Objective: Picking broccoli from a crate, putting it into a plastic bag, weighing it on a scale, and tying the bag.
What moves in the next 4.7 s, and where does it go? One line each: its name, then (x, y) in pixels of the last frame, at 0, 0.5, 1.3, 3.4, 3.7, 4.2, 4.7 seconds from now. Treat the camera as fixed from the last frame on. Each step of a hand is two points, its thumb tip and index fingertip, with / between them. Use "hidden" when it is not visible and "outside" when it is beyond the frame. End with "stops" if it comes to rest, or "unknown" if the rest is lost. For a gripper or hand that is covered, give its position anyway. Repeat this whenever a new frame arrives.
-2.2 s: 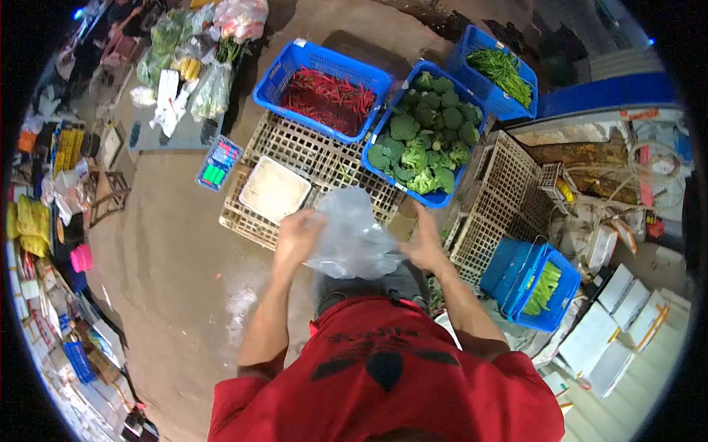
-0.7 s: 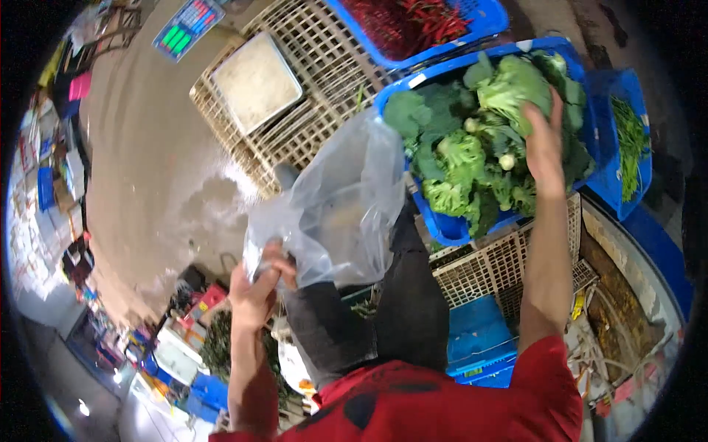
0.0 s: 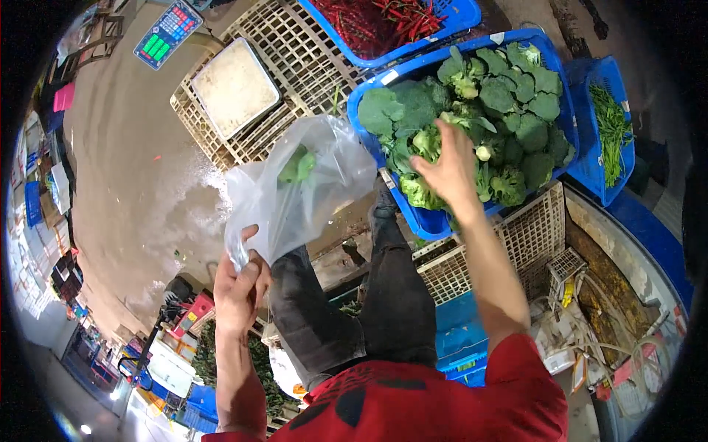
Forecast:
clear plastic bag: (301, 186) (287, 184) (295, 184) (301, 168) (303, 169) stops
broccoli head: (431, 144) (311, 194) (282, 174) hidden hidden hidden hidden
broccoli head: hidden hidden hidden (286, 198) (295, 180) stops
broccoli head: hidden hidden hidden (449, 160) (433, 158) (416, 152) (272, 184)
left hand: (255, 258)/(251, 228) (280, 260)/(261, 211) (271, 229)/(256, 195) (274, 220)/(260, 197) (269, 225)/(265, 207) (279, 219)/(263, 197) (274, 223)/(258, 204)
right hand: (417, 155)/(435, 123) (329, 203)/(324, 181) (346, 173)/(350, 151) (299, 211)/(305, 204) (428, 165)/(437, 137) (430, 151)/(439, 137) (440, 215)/(428, 175)

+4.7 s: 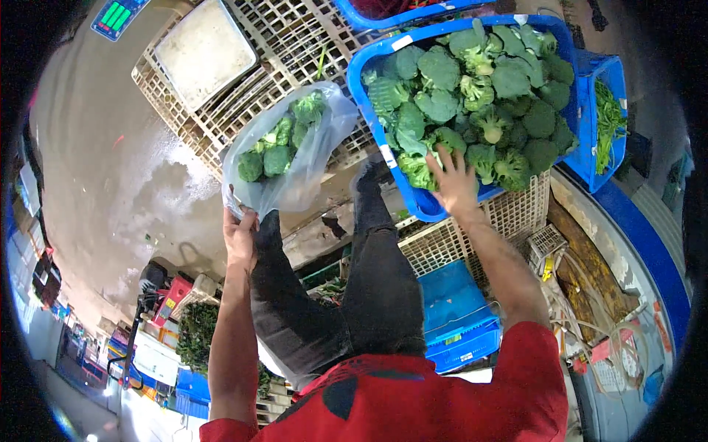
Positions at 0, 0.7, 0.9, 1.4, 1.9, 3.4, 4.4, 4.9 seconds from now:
clear plastic bag: (288, 149) (276, 148) (275, 148) (279, 147) (265, 150) (281, 143) (275, 148) (274, 145)
broccoli head: (419, 169) (327, 160) (233, 172) hidden hidden hidden hidden hidden
bunch of broccoli heads: hidden hidden (419, 142) (425, 141) (399, 177) hidden hidden hidden
large broccoli head: hidden hidden hidden hidden hidden (428, 108) (234, 165) (232, 164)
left hand: (253, 211)/(232, 188) (245, 210)/(231, 188) (236, 213)/(220, 190) (241, 206)/(227, 184) (233, 205)/(220, 179) (231, 205)/(224, 182) (221, 208)/(214, 187) (221, 204)/(212, 184)
right hand: (436, 195)/(427, 152) (330, 206)/(356, 146) (388, 162)/(416, 127) (408, 157)/(399, 115) (400, 169)/(406, 158) (461, 133)/(453, 107) (410, 110)/(426, 89) (408, 119)/(425, 73)

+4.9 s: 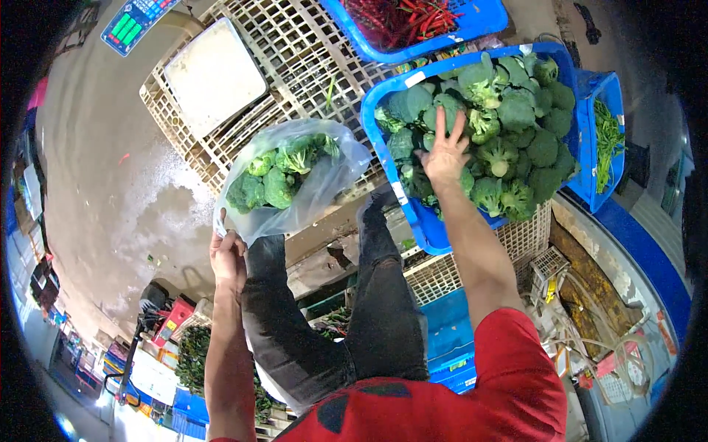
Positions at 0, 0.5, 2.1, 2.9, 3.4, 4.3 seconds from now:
clear plastic bag: (291, 175) (286, 175) (267, 190) (307, 173) stops
left hand: (235, 232)/(226, 210) (235, 225)/(227, 203) (213, 243)/(215, 242) (238, 223)/(237, 228) (236, 230)/(235, 229) (238, 227)/(240, 212)
right hand: (424, 153)/(443, 108) (454, 132)/(473, 100) (358, 169)/(356, 173) (486, 210)/(510, 179) (506, 211)/(531, 185) (441, 204)/(451, 162)

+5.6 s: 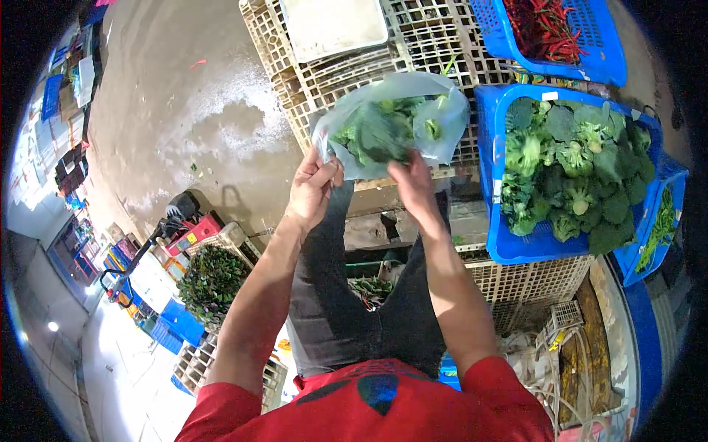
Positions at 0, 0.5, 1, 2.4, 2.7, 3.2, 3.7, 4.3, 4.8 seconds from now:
clear plastic bag: (393, 124) (385, 126) (385, 127) (366, 125) (394, 134) (397, 133) (394, 138) (423, 140) (414, 141)
broccoli head: (524, 152) (525, 154) (511, 170) (343, 161) hidden hidden hidden hidden hidden
broccoli head: hidden hidden hidden hidden hidden hidden hidden (621, 175) (609, 154)
left hand: (336, 163)/(331, 136) (322, 151)/(329, 147) (327, 167)/(334, 156) (343, 169)/(346, 165) (337, 149)/(338, 149) (338, 148)/(339, 151) (338, 158)/(338, 163) (297, 169)/(296, 178) (316, 158)/(315, 166)
right hand: (393, 162)/(404, 145) (516, 169)/(550, 156) (507, 189)/(525, 178) (390, 178)/(382, 153) (428, 151)/(440, 139) (409, 136)/(412, 120) (421, 145)/(418, 131) (456, 203)/(456, 200) (593, 156)/(620, 150)

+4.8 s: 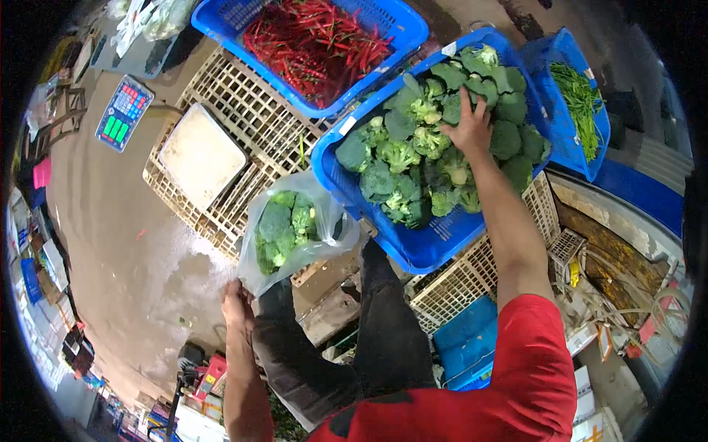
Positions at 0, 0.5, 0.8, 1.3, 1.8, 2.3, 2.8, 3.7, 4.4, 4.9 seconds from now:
clear plastic bag: (297, 229) (277, 230) (292, 227) (294, 229) (289, 226) (298, 231) (301, 225) (283, 239) (278, 240) (299, 230)
broccoli head: (457, 108) (337, 245) hidden hidden hidden hidden hidden hidden hidden hidden
broccoli head: (517, 173) (517, 173) (517, 173) (511, 166) (279, 277) hidden hidden hidden hidden hidden
bunch of broccoli heads: hidden hidden hidden hidden hidden (455, 166) (443, 140) (381, 226) (280, 246) (285, 263)
left hand: (237, 280)/(238, 286) (238, 278)/(232, 261) (239, 287)/(236, 272) (236, 285)/(235, 274) (254, 288)/(252, 278) (242, 291)/(240, 283) (245, 286)/(244, 281) (240, 284)/(233, 267) (241, 285)/(237, 271) (252, 287)/(254, 279)
right hand: (450, 122)/(469, 92) (362, 250)/(365, 203) (324, 262)/(323, 238) (511, 174)/(526, 151) (298, 276)/(292, 246) (443, 183)/(466, 150) (449, 150)/(449, 126) (384, 225)/(381, 195) (296, 261)/(286, 227) (299, 270)/(314, 253)

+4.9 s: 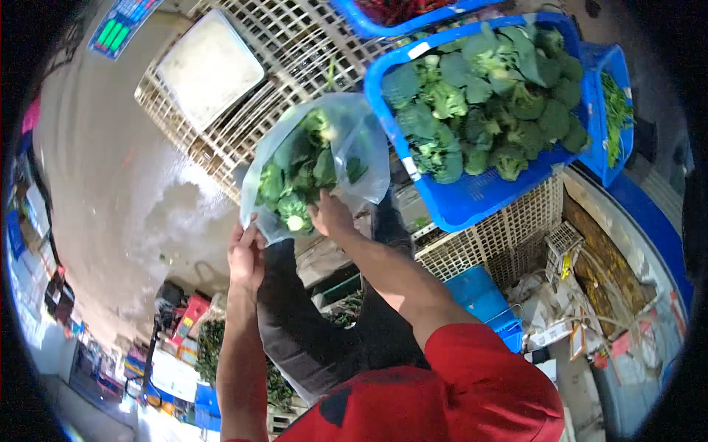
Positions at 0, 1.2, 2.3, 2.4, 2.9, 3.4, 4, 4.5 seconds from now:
clear plastic bag: (319, 160) (321, 158) (306, 165) (303, 165) (295, 170) (297, 166) (312, 180) (310, 171)
small broccoli head: (509, 161) (487, 167) (345, 197) (349, 199) (367, 186) (365, 178) (373, 197) hidden
left hand: (254, 225)/(255, 216) (253, 214)/(256, 204) (245, 219)/(247, 204) (242, 224)/(244, 214) (226, 225)/(231, 217) (226, 221)/(231, 214) (211, 233)/(218, 232) (223, 226)/(228, 222)
right hand: (307, 209)/(326, 190) (480, 158)/(493, 121) (352, 207)/(384, 175) (364, 201)/(403, 174) (363, 203)/(383, 176) (377, 180)/(379, 180) (421, 196)/(419, 193) (458, 157)/(475, 150)

